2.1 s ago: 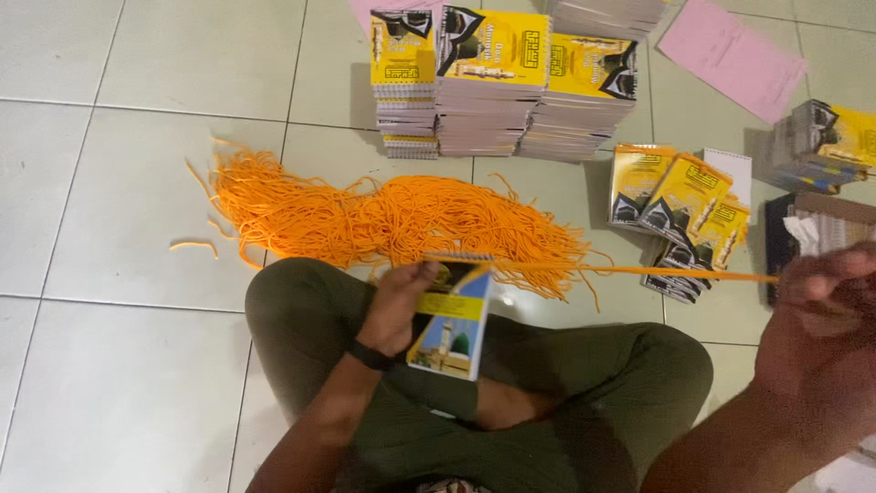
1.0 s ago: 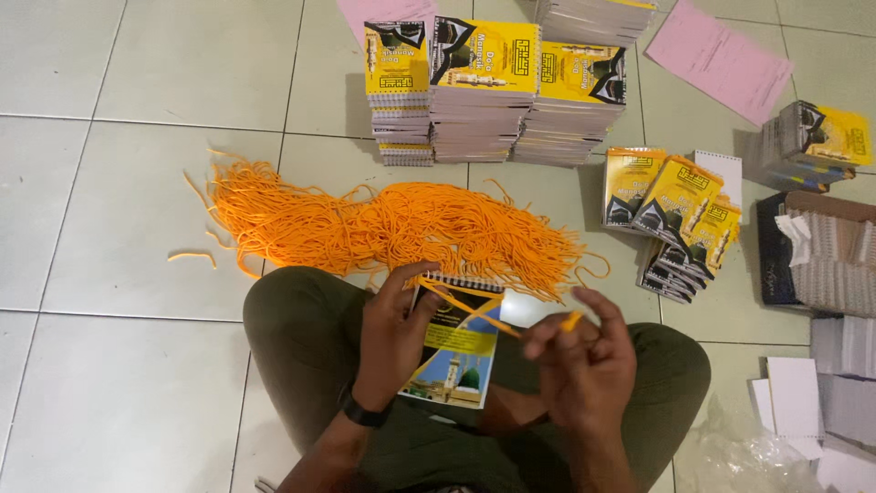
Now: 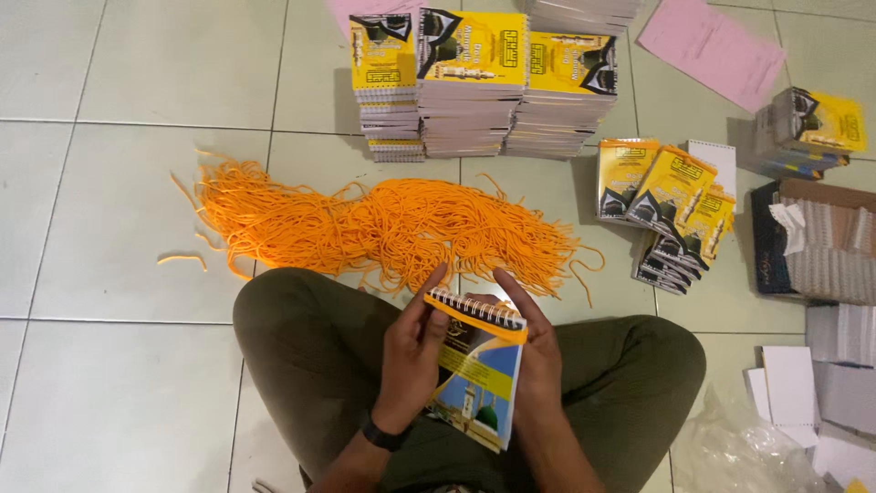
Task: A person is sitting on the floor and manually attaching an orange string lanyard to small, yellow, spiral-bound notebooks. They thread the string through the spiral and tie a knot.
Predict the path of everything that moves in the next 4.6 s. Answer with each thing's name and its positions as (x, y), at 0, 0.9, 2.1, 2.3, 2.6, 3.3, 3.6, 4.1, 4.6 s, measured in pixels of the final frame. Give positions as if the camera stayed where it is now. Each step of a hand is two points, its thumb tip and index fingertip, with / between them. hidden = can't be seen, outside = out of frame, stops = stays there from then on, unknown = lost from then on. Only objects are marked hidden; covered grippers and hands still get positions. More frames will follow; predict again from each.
yellow spiral-bound notebook: (474, 370) (489, 351) (484, 387) (487, 389) (488, 387) (483, 370) (486, 365) stops
orange string lanyard: (479, 320) (498, 323) (465, 331) (466, 332) (473, 337) (483, 331) (487, 328) (495, 324) (486, 309)
left hand: (443, 315)/(446, 270) (473, 327)/(496, 311) (476, 329)/(475, 328) (474, 329)/(475, 331) (482, 337)/(480, 331) (477, 322)/(486, 317) (485, 329)/(497, 314) (485, 316)/(494, 317) (481, 315)/(480, 311)
right hand: (488, 329)/(500, 274) (495, 331)/(527, 306) (497, 345)/(486, 330) (495, 339)/(485, 330) (496, 350)/(486, 334) (496, 343)/(487, 317) (488, 347)/(489, 318) (503, 337)/(508, 308) (497, 327)/(490, 323)

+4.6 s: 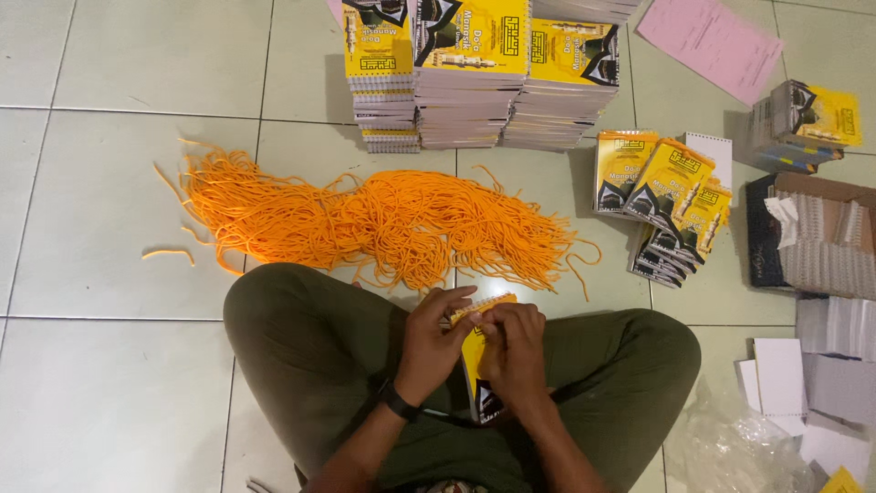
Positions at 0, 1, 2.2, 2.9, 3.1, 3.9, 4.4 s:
yellow spiral-bound notebook: (483, 359) (515, 357) (508, 352) (513, 362) (514, 362) (515, 356) (506, 334)
orange string lanyard: (482, 307) (511, 308) (509, 300) (506, 319) (508, 319) (522, 300) (511, 281)
left hand: (477, 313)/(476, 309) (479, 321)/(484, 308) (475, 326)/(470, 291) (480, 344)/(459, 331) (477, 340)/(460, 330) (481, 321)/(475, 301) (471, 299)/(455, 281)
right hand: (493, 325)/(486, 321) (538, 338)/(541, 302) (544, 331)/(556, 296) (549, 343)/(551, 309) (552, 344)/(556, 310) (556, 342)/(577, 305) (537, 340)/(564, 293)

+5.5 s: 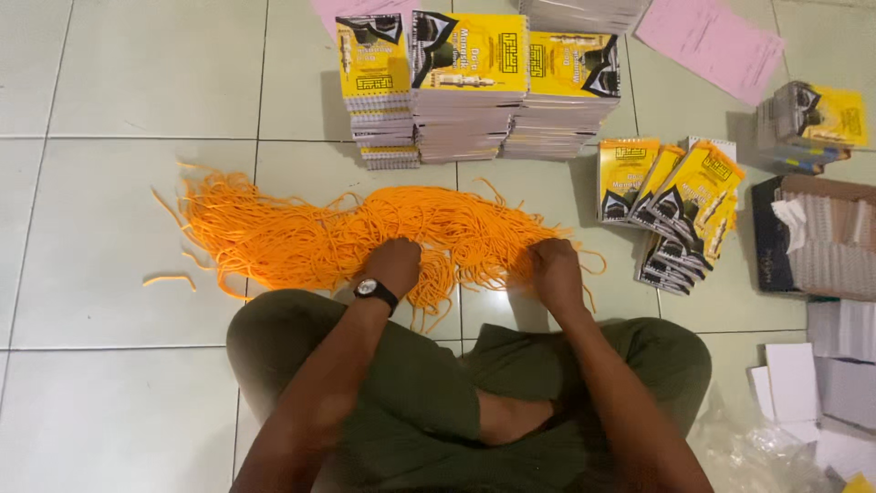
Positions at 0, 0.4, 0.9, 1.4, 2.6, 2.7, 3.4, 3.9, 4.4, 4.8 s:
yellow spiral-bound notebook: (469, 51) (469, 51) (469, 51) (469, 51) (498, 409) (498, 417) (471, 377) (474, 387) stops
orange string lanyard: (575, 260) (528, 313) (718, 343) (731, 327) (540, 324) (525, 319) (551, 334) (514, 342) (513, 347) (526, 351)
left hand: (414, 261)/(410, 262) (490, 307)/(502, 302) (439, 238)/(443, 256) (393, 256)/(394, 268) (480, 351)/(493, 344) (490, 359)/(513, 361) (451, 325)/(474, 328) (456, 338)/(480, 330) (450, 335)/(458, 332) (444, 339)/(445, 318)
right hand: (533, 253)/(528, 247) (554, 306)/(552, 286) outside outside (585, 332)/(580, 325) (558, 343)/(559, 328) (570, 369)/(571, 354) (532, 359)/(529, 347) (525, 368)/(522, 359) (521, 369)/(520, 331)

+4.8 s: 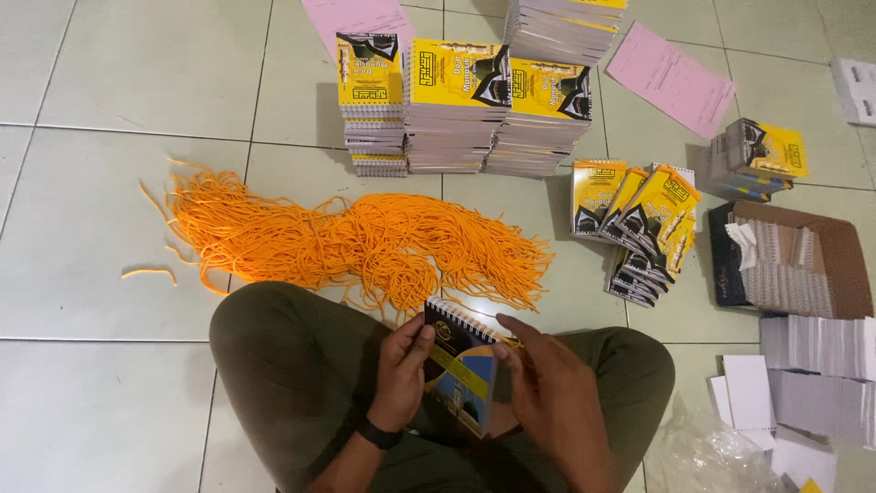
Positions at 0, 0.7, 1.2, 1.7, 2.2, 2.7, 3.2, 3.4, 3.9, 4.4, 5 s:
yellow spiral-bound notebook: (460, 367) (473, 365) (478, 367) (481, 369) (479, 366) (473, 372) (453, 289) (449, 295) stops
orange string lanyard: (506, 338) (500, 319) (501, 321) (503, 321) (495, 330) (488, 334) (322, 169) (289, 157) (588, 304) (486, 277) (476, 273)
left hand: (428, 335)/(429, 317) (437, 337)/(432, 322) (446, 337)/(456, 328) (448, 343)/(455, 326) (445, 345)/(449, 321) (447, 324)/(460, 309) (250, 129)/(256, 120) (197, 102)/(203, 92) (407, 190)/(414, 188) (470, 269)/(473, 271) (474, 262)/(483, 266)
right hand: (502, 354)/(502, 319) (527, 347)/(526, 307) (496, 361)/(525, 301) (487, 365)/(538, 293) (482, 373)/(550, 298) (505, 353)/(514, 305) (485, 275)/(492, 253) (537, 288)/(527, 264) (611, 308)/(601, 282) (514, 265)/(510, 265) (478, 281)/(477, 288)

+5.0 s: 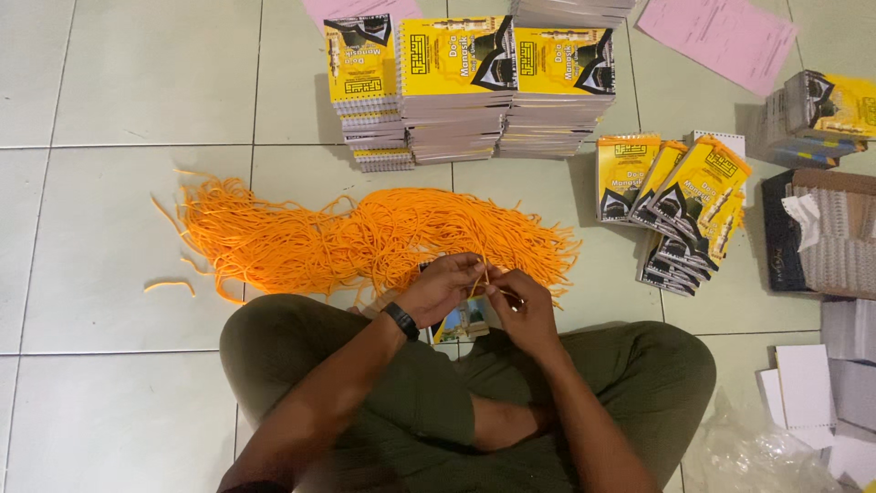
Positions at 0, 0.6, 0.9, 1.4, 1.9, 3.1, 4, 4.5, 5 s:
orange string lanyard: (485, 277) (473, 273) (479, 276) (478, 277) (479, 273) (493, 285) (502, 284) (495, 282) (491, 283)
left hand: (482, 265)/(493, 267) (466, 249)/(477, 253) (462, 243)/(472, 245) (464, 245)/(474, 244) (472, 252)/(483, 254) (485, 281)/(493, 285) (490, 279)/(498, 268) stops
right hand: (487, 286)/(486, 293) (488, 291)/(492, 302) (490, 296)/(497, 307) (494, 302)/(505, 314) (502, 282)/(501, 266) (497, 289)/(496, 290) (507, 277)/(505, 273) (505, 275)/(501, 278) (499, 280)/(495, 279)

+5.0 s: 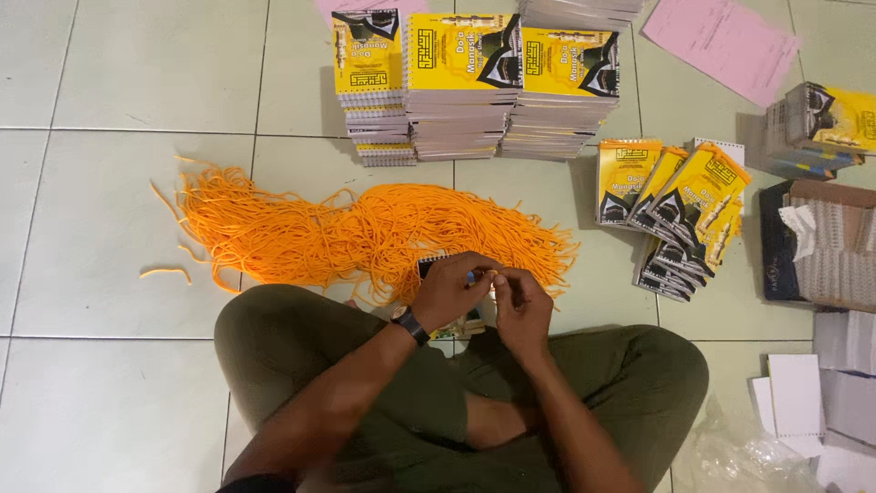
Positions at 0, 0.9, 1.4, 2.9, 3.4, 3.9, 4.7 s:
left hand: (488, 272)/(498, 262) (499, 278)/(490, 279) (495, 268)/(483, 272) (489, 275)/(489, 283) (484, 263)/(490, 265) (484, 273)/(490, 269) (493, 285)/(497, 276)
right hand: (501, 276)/(497, 274) (508, 278)/(501, 283) (495, 279)/(495, 278) (489, 285)/(492, 278) (499, 275)/(493, 277) (504, 273)/(495, 279) (501, 276)/(498, 295)

